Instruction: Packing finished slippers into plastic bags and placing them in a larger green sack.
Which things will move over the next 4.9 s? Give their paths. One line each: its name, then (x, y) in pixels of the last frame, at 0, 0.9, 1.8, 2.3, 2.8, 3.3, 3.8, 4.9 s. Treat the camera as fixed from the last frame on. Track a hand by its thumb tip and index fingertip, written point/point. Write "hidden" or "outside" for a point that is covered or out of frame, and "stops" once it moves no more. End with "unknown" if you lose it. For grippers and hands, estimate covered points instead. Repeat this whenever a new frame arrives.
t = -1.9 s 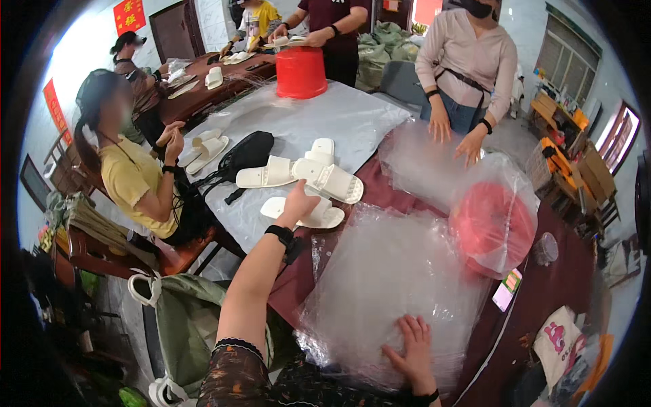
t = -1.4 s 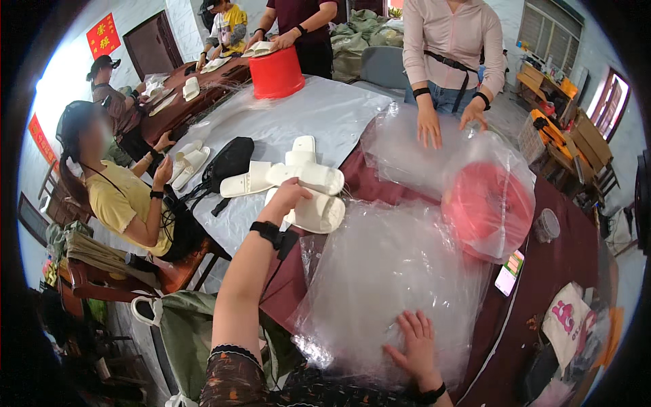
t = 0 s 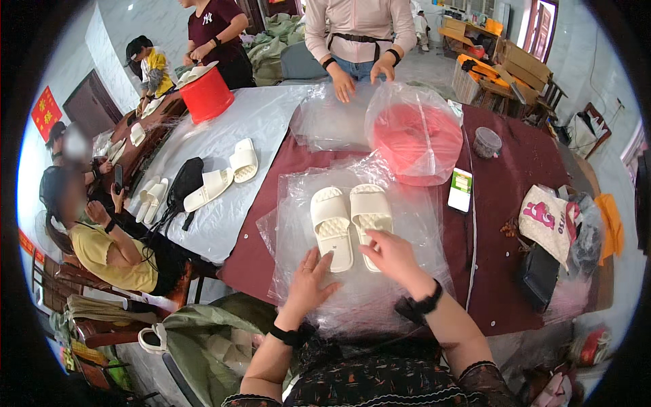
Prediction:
pair of white slippers: (352, 226) (418, 256) (396, 287) (368, 244) (356, 230) (343, 235) (343, 235) (347, 242)
clear plastic bag: (356, 244) (341, 244) (352, 247) (355, 251) (350, 242) (350, 250) (353, 255) (346, 247)
left hand: (338, 283)/(330, 253) (360, 292)/(360, 266) (364, 280)/(371, 263) (367, 310)/(383, 287) (365, 316)/(384, 296) (304, 293)/(297, 282) (314, 317)/(323, 301) (316, 274)/(292, 261)
right hand: (363, 248)/(369, 237) (430, 255)/(434, 263) (395, 291)/(405, 287) (373, 252)/(376, 254) (353, 240)/(358, 241) (407, 304)/(402, 301) (427, 277)/(415, 269) (367, 278)/(369, 257)

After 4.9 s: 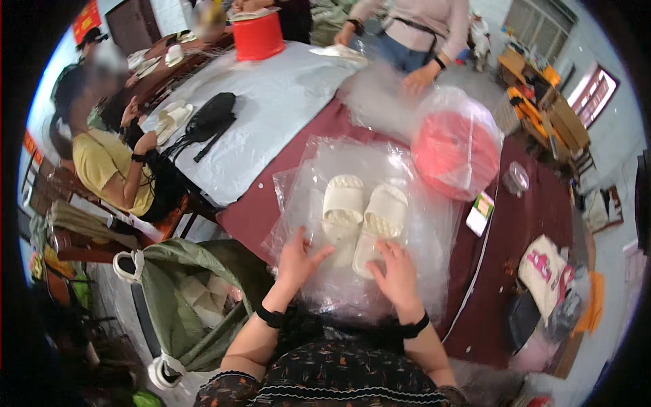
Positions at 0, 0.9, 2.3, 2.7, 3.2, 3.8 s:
pair of white slippers: (363, 224) (375, 219) (209, 226) (172, 281) (205, 299) (208, 284)
clear plastic bag: (361, 229) (373, 219) (220, 230) (180, 285) (207, 301) (212, 288)
left hand: (323, 246)/(303, 226) (354, 238)/(346, 221) (220, 262)/(218, 249) (192, 299)/(181, 297) (235, 278)/(234, 280) (207, 294)/(204, 293)
right hand: (371, 266)/(380, 245) (379, 265)/(401, 239) (364, 270)/(378, 235) (358, 271)/(371, 241) (354, 276)/(370, 248) (351, 273)/(368, 244)

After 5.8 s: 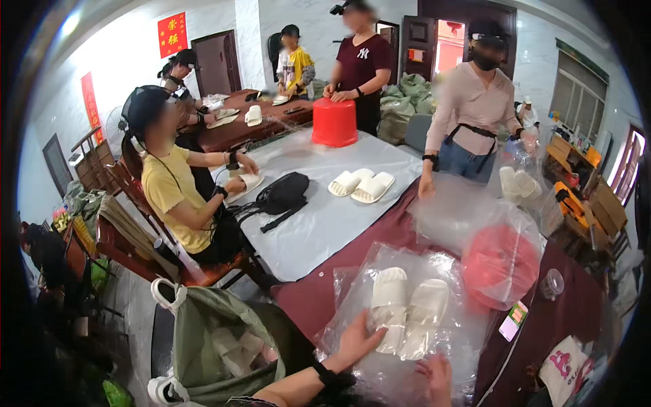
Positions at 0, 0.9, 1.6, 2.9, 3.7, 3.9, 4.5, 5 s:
pair of white slippers: (408, 312) (403, 316) (401, 320) (192, 305) (256, 346) stops
pair of white slippers: (361, 185) (361, 185) (361, 185) (361, 185) (361, 185) (361, 185) (357, 187) (344, 220)
clear plastic bag: (405, 313) (403, 318) (402, 321) (201, 310) (257, 349) stops
left hand: (383, 330)/(366, 310) (398, 325)/(400, 327) (384, 328)/(382, 332) (212, 339)/(209, 335) (315, 254)/(305, 238) (349, 199)/(344, 204) (350, 195)/(347, 190) (309, 220)/(312, 221)
right hand: (434, 359)/(431, 351) (427, 351)/(426, 343) (403, 374)/(420, 348) (405, 369)/(423, 344) (399, 372)/(421, 348) (397, 378)/(419, 354) (396, 381)/(415, 354) (401, 373)/(420, 347)

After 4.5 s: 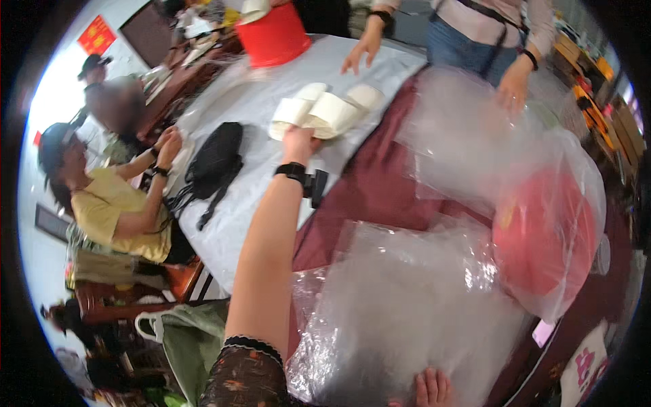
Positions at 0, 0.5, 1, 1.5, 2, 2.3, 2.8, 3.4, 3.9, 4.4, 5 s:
pair of white slippers: (321, 112) (287, 197) (404, 383) (404, 365) (404, 372) (401, 369) (419, 360) (443, 364) outside (426, 389) (462, 372)
clear plastic bag: (407, 315) (407, 315) (407, 315) (407, 315) (407, 315) (407, 315) (407, 315) (407, 315) (392, 316) (388, 308) (387, 298)
left hand: (313, 126)/(309, 120) (238, 207)/(246, 205) (371, 346)/(403, 324) (374, 328)/(372, 303) (369, 376)/(375, 339) (371, 360)/(373, 329) (393, 353)/(394, 319) (359, 379)/(355, 345) (365, 386)/(347, 351) (379, 374)/(384, 348) (374, 381)/(383, 360)
right hand: (395, 403)/(420, 376) (400, 398)/(426, 372) (408, 379)/(431, 354) (397, 389)/(429, 362) outside (411, 366)/(427, 351) (418, 353)/(434, 347) (452, 363)/(459, 364) outside/(485, 405) (435, 389)/(449, 387) (471, 370)/(475, 376)

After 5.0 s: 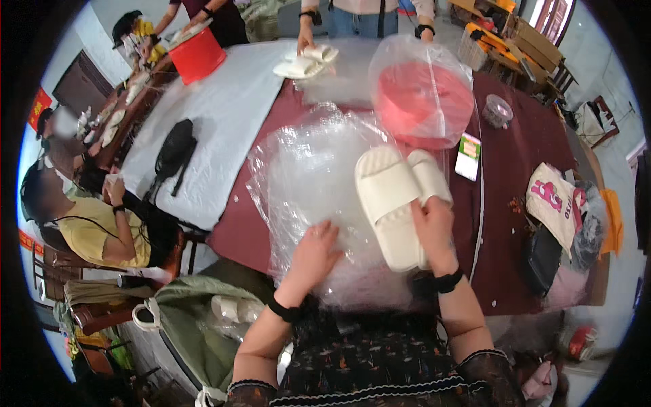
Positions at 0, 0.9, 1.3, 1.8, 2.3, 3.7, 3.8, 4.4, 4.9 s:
pair of white slippers: (403, 206) (384, 275) (393, 252) (364, 229) (339, 177) (337, 184) (338, 181) (347, 187) (347, 187)
clear plastic bag: (323, 193) (328, 191) (335, 202) (348, 216) (346, 210) (346, 203) (346, 200) stops
left hand: (341, 254)/(336, 227) (329, 223)/(334, 218) (332, 236)/(338, 225) (380, 261)/(397, 238) (341, 270)/(354, 238) (280, 246)/(284, 247) (278, 239)/(283, 239) (306, 254)/(295, 248) (336, 253)/(333, 224)
right hand: (410, 202)/(421, 211) (408, 290)/(413, 276) (397, 260)/(407, 258) (376, 231)/(384, 232) (342, 186)/(351, 170) (411, 209)/(409, 212) (414, 201)/(410, 204) (405, 221)/(414, 215) (364, 240)/(358, 229)

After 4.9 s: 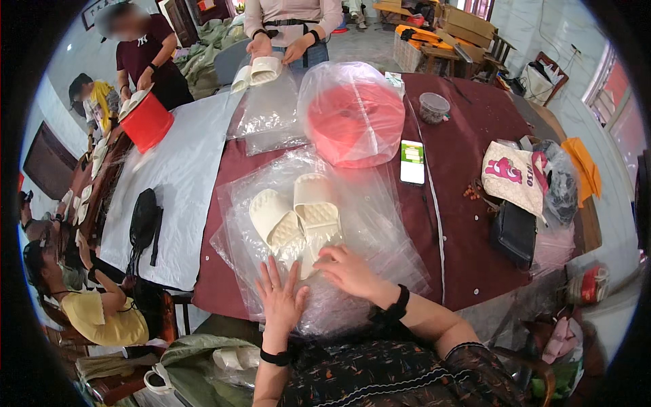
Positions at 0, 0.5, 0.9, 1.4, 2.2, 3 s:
pair of white slippers: (298, 222) (298, 222) (298, 222) (298, 222) (293, 239) (303, 239)
right hand: (327, 271)/(319, 262) (348, 252)/(348, 240) (345, 244)/(357, 215) (346, 238)/(347, 226) (337, 249)/(335, 241) (347, 249)/(354, 235)

